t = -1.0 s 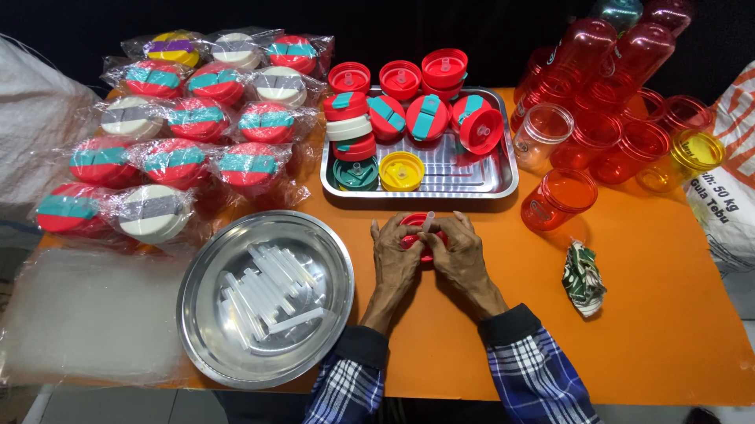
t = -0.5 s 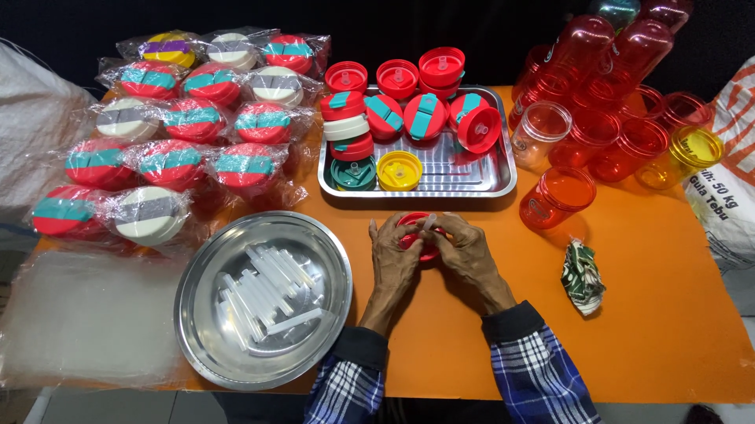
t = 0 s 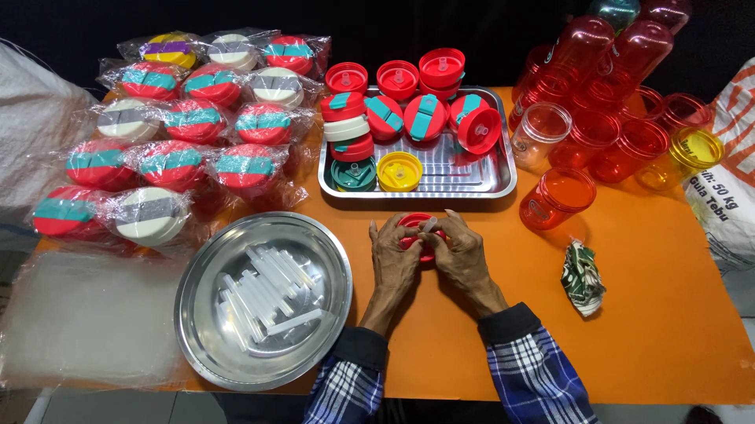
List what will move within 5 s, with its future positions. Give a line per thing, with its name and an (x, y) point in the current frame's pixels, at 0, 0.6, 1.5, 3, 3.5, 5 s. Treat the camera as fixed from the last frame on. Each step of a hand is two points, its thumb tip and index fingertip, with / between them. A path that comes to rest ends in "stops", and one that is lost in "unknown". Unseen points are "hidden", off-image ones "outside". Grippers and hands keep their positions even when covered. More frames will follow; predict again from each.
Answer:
red cup lid: (419, 236) (420, 237) (422, 248) (396, 231) (403, 230) (402, 231)
translucent plastic straw: (428, 226) (429, 224) (441, 225) (411, 198) (430, 198) (424, 212)
green and white patterned cloth: (582, 278) (582, 278) (582, 278) (466, 181) (412, 216) (445, 215)
left hand: (423, 242)/(422, 236) (425, 240)/(422, 233) (439, 274)/(411, 223) (381, 224)/(386, 220) (396, 225)/(393, 216) (379, 222)/(397, 214)
right hand: (421, 233)/(421, 227) (421, 232)/(422, 226) (439, 237)/(428, 242) (474, 204)/(474, 183) (434, 230)/(420, 216) (453, 219)/(446, 208)

